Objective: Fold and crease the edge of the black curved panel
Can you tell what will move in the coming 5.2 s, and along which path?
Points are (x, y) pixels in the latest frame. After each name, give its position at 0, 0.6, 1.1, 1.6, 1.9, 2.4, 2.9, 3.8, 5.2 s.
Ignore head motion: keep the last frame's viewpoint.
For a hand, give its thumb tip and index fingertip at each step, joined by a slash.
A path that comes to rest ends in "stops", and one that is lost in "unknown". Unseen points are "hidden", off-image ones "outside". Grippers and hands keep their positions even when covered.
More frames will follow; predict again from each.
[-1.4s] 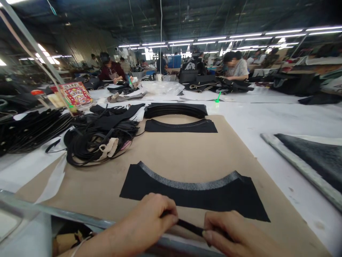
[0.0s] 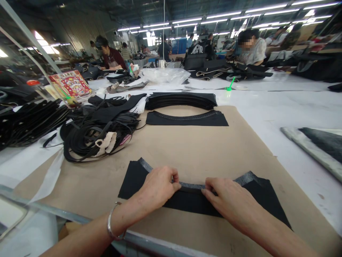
left hand: (178, 186)/(176, 187) (178, 186)/(177, 187) (178, 186)/(177, 186) (177, 184)/(175, 180) (181, 185)/(186, 186) (188, 203)/(206, 195) (184, 202)/(209, 193) (191, 207)/(210, 195) (201, 207)/(218, 194)
right hand: (207, 188)/(211, 198) (208, 187)/(210, 198) (208, 188)/(211, 199) (208, 188)/(210, 194) (208, 190)/(214, 194) (231, 190)/(241, 195) (237, 188)/(245, 193) (254, 183)/(255, 185) (259, 180)/(258, 183)

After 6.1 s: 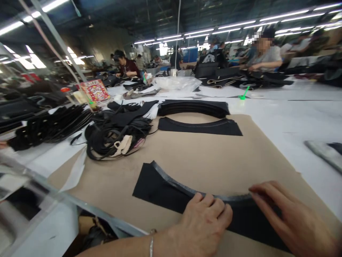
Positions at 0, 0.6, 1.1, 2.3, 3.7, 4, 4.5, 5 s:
black curved fabric panel: (227, 216) (207, 213) (209, 215) (207, 215) (197, 211) stops
narrow black strip: (227, 204) (208, 203) (209, 204) (208, 205) (199, 202) stops
left hand: (224, 224)/(230, 207) (174, 181)/(173, 183) (168, 185)/(169, 181) (164, 183)/(164, 176) (148, 172)/(153, 168) (149, 172)/(153, 168) (145, 177)/(154, 174) (145, 170)/(154, 163)
right hand: (250, 197)/(245, 193) (207, 207)/(191, 198) (209, 209)/(195, 202) (189, 212)/(172, 194) (170, 202)/(160, 185) (169, 202)/(159, 185) (170, 201)/(159, 186) (159, 183)/(157, 174)

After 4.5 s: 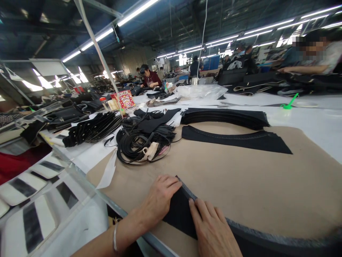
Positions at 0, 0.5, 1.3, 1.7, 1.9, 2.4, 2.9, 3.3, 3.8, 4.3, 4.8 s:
black curved fabric panel: (243, 243) (243, 244) (239, 243) (237, 242) (237, 242) (235, 241) (235, 243) (235, 244) (243, 250) (239, 251) (243, 253)
left hand: (175, 189)/(184, 186) (174, 181)/(184, 174) (177, 182)/(182, 186) (169, 186)/(178, 189) (167, 190)/(178, 191) (166, 192)/(179, 188) (165, 195)/(178, 188) (163, 196)/(178, 189) (177, 190)/(187, 190) (177, 193)/(188, 195) (175, 201)/(193, 201)
right hand: (203, 224)/(190, 201) (190, 198)/(186, 187) (190, 195)/(182, 193) (191, 199)/(179, 195) (190, 199)/(178, 192) (190, 198)/(177, 186) (185, 196)/(175, 180) (184, 195)/(173, 178) (193, 202)/(188, 196) (196, 205)/(191, 204) (204, 212)/(198, 213)

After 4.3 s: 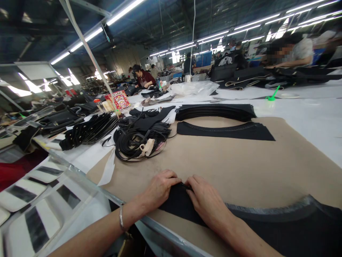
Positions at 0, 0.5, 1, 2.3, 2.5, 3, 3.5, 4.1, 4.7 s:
black curved fabric panel: (227, 223) (230, 224) (237, 226) (235, 237) (236, 239) (236, 240) (232, 251) (228, 251) (228, 252)
left hand: (174, 182)/(183, 183) (172, 189)/(188, 187) (180, 192)/(193, 191) (186, 206)/(200, 199) (190, 210)/(204, 202) (193, 212)/(208, 203) (191, 217)/(209, 212) (204, 216)/(215, 212) (207, 218)/(218, 226)
right hand: (190, 191)/(186, 190) (198, 195)/(192, 197) (203, 199)/(197, 202) (210, 208)/(206, 212) (214, 211)/(208, 215) (222, 217)/(213, 219) (216, 218)/(209, 220) (217, 224)/(213, 221) (223, 229)/(221, 229)

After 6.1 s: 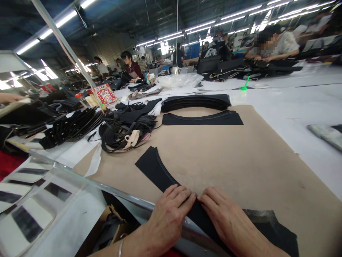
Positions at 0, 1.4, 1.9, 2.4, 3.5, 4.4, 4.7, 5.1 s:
black curved fabric panel: (190, 208) (186, 204) (184, 202) (185, 203) (185, 201) stops
left hand: (185, 208)/(198, 195) (189, 200)/(200, 197) (192, 207)/(206, 199) (198, 206)/(213, 199) (221, 214)/(234, 215) (229, 214)/(240, 213) (234, 216)/(247, 222) (237, 222)/(250, 217)
right hand: (208, 206)/(197, 206) (209, 202)/(205, 207) (220, 208)/(215, 214) (230, 214)/(223, 218) (242, 215)/(239, 218) (248, 217)/(246, 216) (252, 218)/(249, 219) (261, 224)/(251, 224)

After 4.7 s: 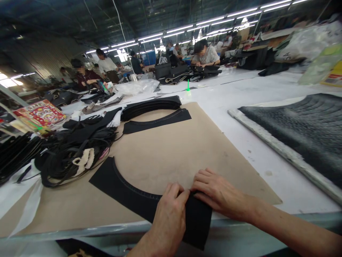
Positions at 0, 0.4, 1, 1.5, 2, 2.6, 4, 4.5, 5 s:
black curved fabric panel: (144, 205) (144, 203) (146, 204) (146, 203) (146, 204) (146, 204) (147, 205) (132, 199) (165, 150)
left hand: (184, 199)/(194, 199) (186, 203)/(196, 194) (187, 204)/(197, 193) (186, 204)/(197, 191) (189, 208)/(199, 192) (187, 205)/(202, 189) (171, 210)/(169, 192) (139, 201)/(145, 186) (133, 151)/(137, 149)
right hand: (195, 194)/(194, 196) (201, 196)/(197, 199) (207, 196)/(198, 197) (211, 195)/(200, 198) (210, 192)/(204, 195) (213, 191)/(204, 193) unknown

